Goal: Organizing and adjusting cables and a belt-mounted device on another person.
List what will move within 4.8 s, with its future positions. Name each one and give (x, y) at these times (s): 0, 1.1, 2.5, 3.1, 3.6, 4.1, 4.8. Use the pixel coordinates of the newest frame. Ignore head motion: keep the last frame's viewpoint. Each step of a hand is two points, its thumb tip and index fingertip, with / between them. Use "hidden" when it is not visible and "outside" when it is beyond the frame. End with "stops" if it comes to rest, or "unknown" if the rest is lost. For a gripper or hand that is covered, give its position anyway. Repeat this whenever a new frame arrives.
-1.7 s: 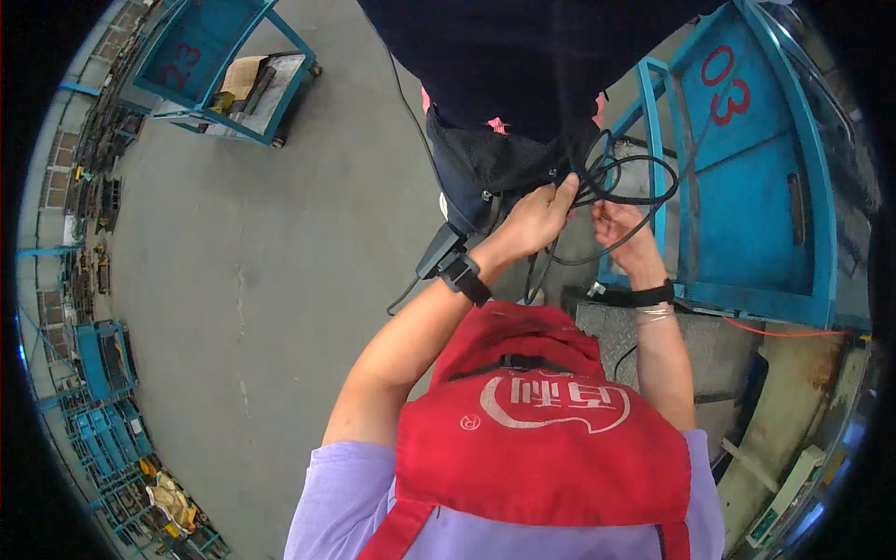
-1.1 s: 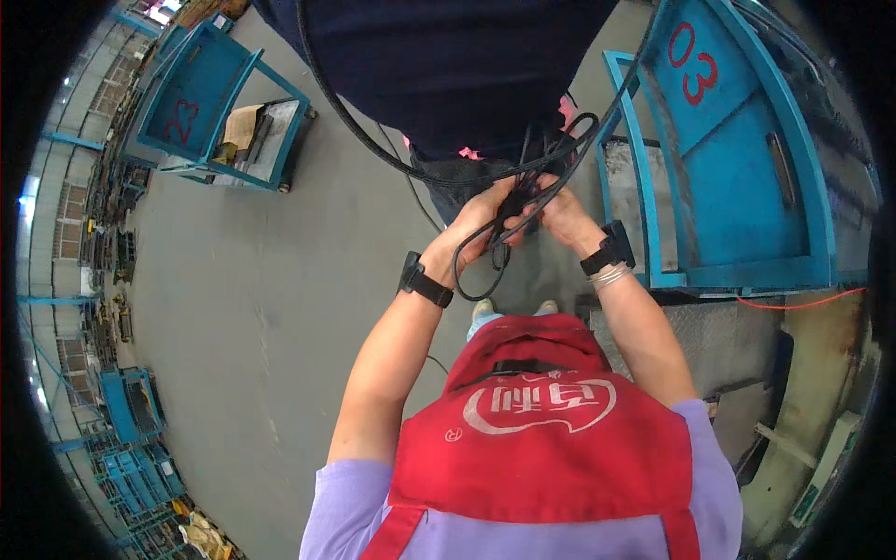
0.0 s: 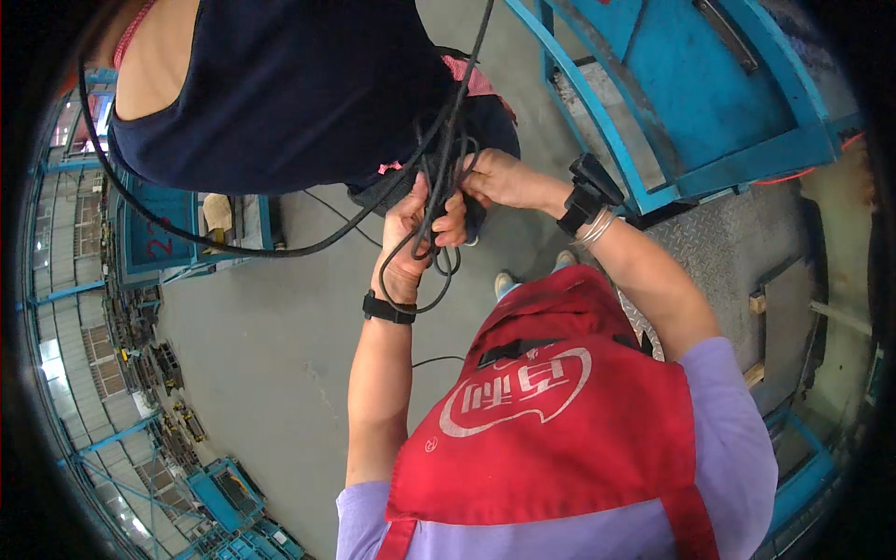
bundle of black cables: (440, 189) (478, 164) (483, 183) (469, 183) (477, 176) (492, 178) (492, 184)
left hand: (416, 173)/(458, 193) (475, 183)/(462, 182) (508, 213)/(494, 192) (463, 195)/(469, 181) (470, 191)/(464, 179) (481, 197)/(473, 178) (483, 205)/(479, 179)
right hand: (461, 182)/(453, 187) (491, 182)/(492, 193) (493, 174)/(500, 190) (488, 190)/(486, 190) (509, 203)/(512, 216) (498, 209)/(504, 224) (499, 207)/(506, 223)

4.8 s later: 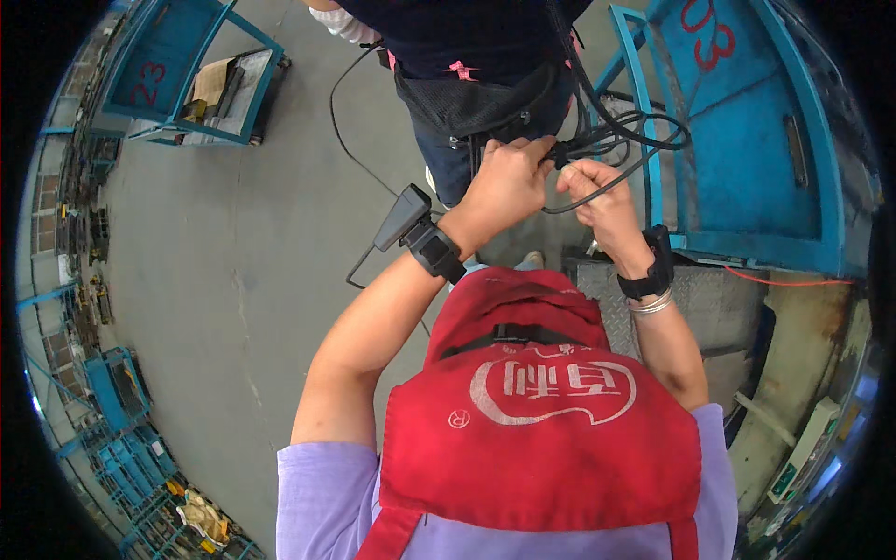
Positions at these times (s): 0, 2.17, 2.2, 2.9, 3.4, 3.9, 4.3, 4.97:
bundle of black cables: (563, 151) (546, 160) (543, 161) (510, 143) (545, 164) (545, 164) (579, 164) (507, 108)
left hand: (546, 165)/(551, 140) (445, 141)/(440, 136) (413, 140)/(413, 139) (470, 146)/(492, 151) (491, 137)/(503, 147) (495, 136)/(502, 151) (493, 171)/(496, 150) (505, 179)/(515, 144)
right hand: (568, 174)/(565, 192) (552, 174)/(542, 142) (553, 177)/(543, 143) (528, 139)/(527, 126) (535, 122)/(551, 122) (574, 85)/(579, 84) (585, 167)/(574, 148) (520, 116)/(504, 96)

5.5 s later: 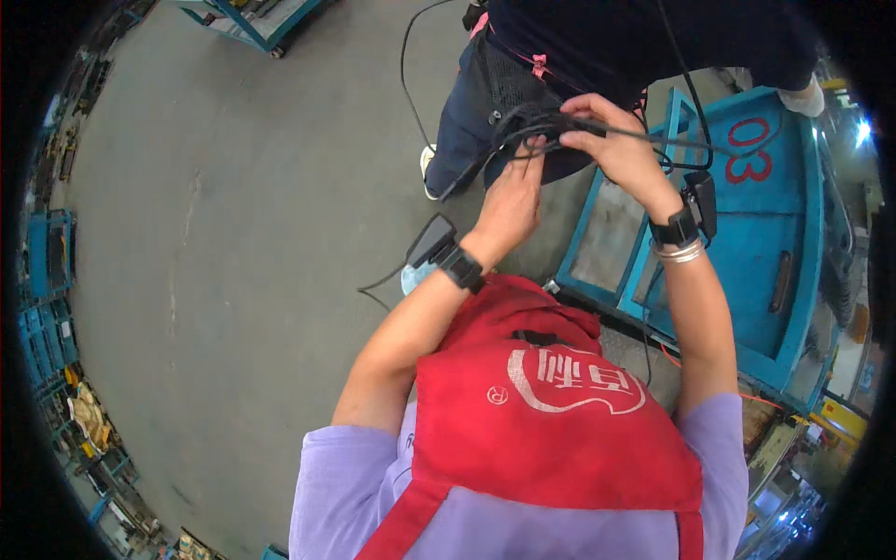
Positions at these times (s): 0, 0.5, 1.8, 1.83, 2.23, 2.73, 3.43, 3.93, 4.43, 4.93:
bundle of black cables: (549, 126) (542, 150) (533, 156) (531, 155) (523, 127) (522, 147) (528, 148) (532, 150) (540, 158) (540, 158)
left hand: (529, 190)/(542, 154) (535, 185)/(544, 161) (528, 153)/(539, 164) (529, 154)/(540, 168) (520, 160)/(526, 178) (546, 157)/(541, 162) (540, 150)/(540, 160) (554, 170)/(552, 183) (541, 99)/(536, 94) (587, 150)/(587, 139)
right hand: (567, 137)/(571, 113) (560, 159)/(561, 145) (546, 170)/(543, 143) (547, 171)/(542, 143) (540, 140)/(537, 119) (557, 169)/(550, 145) (599, 146)/(603, 149) (572, 174)/(576, 172) (572, 165)/(572, 166) (567, 168)/(571, 171)

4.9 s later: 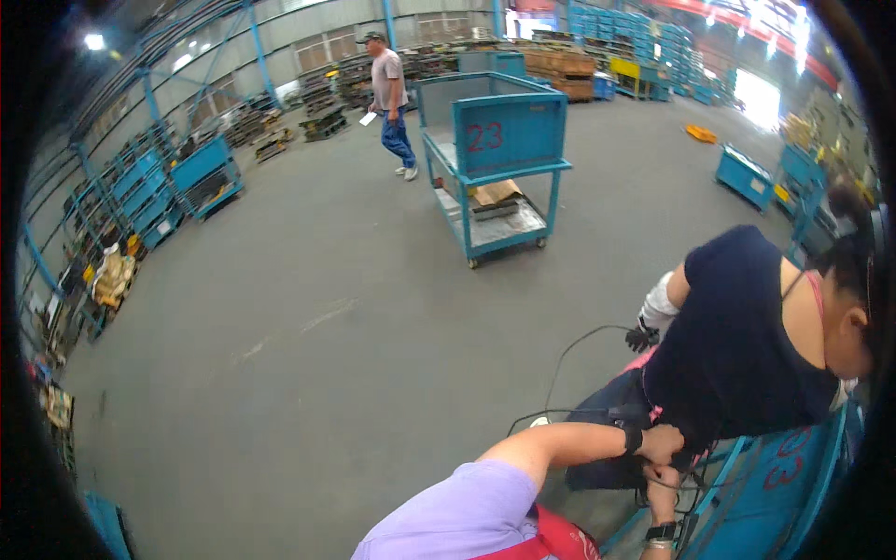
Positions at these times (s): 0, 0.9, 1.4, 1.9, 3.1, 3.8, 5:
bundle of black cables: (635, 459) (635, 459) (635, 459) (634, 431) (634, 429) (664, 440) (668, 479)
left hand: (662, 460)/(666, 451) (643, 400)/(640, 405) (642, 451)/(637, 447) (617, 437)/(614, 422) (630, 432)/(625, 426) (637, 448)/(655, 426) (666, 474)/(652, 476)
right hand: (644, 469)/(645, 472) (636, 451)/(630, 455) (664, 510)/(660, 509) (638, 447)/(640, 435) (634, 436)/(626, 448) (672, 455)/(672, 453) (692, 434)/(694, 433)

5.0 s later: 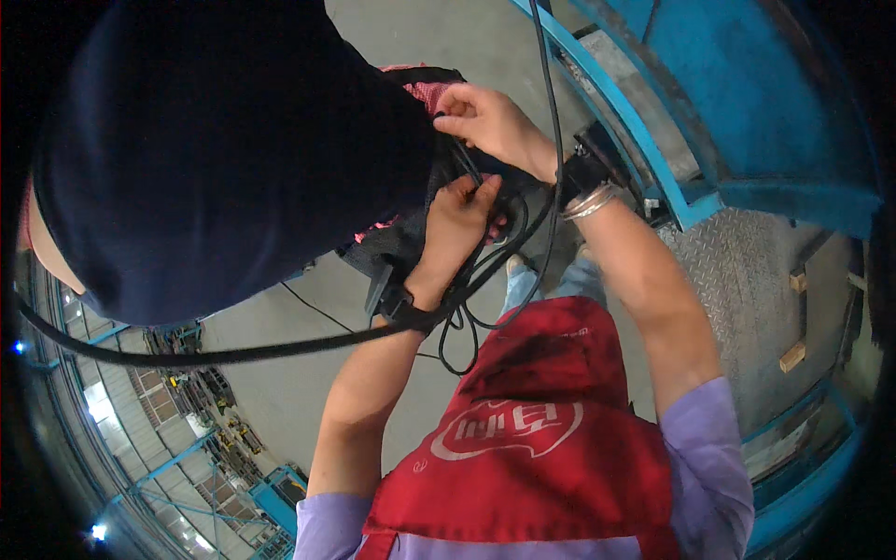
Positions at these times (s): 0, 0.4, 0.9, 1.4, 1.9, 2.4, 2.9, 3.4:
bundle of black cables: (483, 217) (478, 223) (435, 236) (459, 231) (455, 218) (459, 204) (478, 214) (472, 211)
left hand: (498, 179)/(497, 197) (486, 191)/(489, 193) (425, 200)/(420, 205) (481, 198)/(429, 165) (459, 176)/(428, 145) (450, 147)/(442, 152) (462, 142)/(447, 153) (463, 147)/(445, 149)
right hand: (438, 123)/(440, 115) (451, 107)/(448, 110) (443, 151)/(447, 157) (447, 142)/(449, 147) (446, 139)/(451, 147) (436, 128)/(448, 121) (446, 114)/(458, 110) (457, 136)/(462, 145)

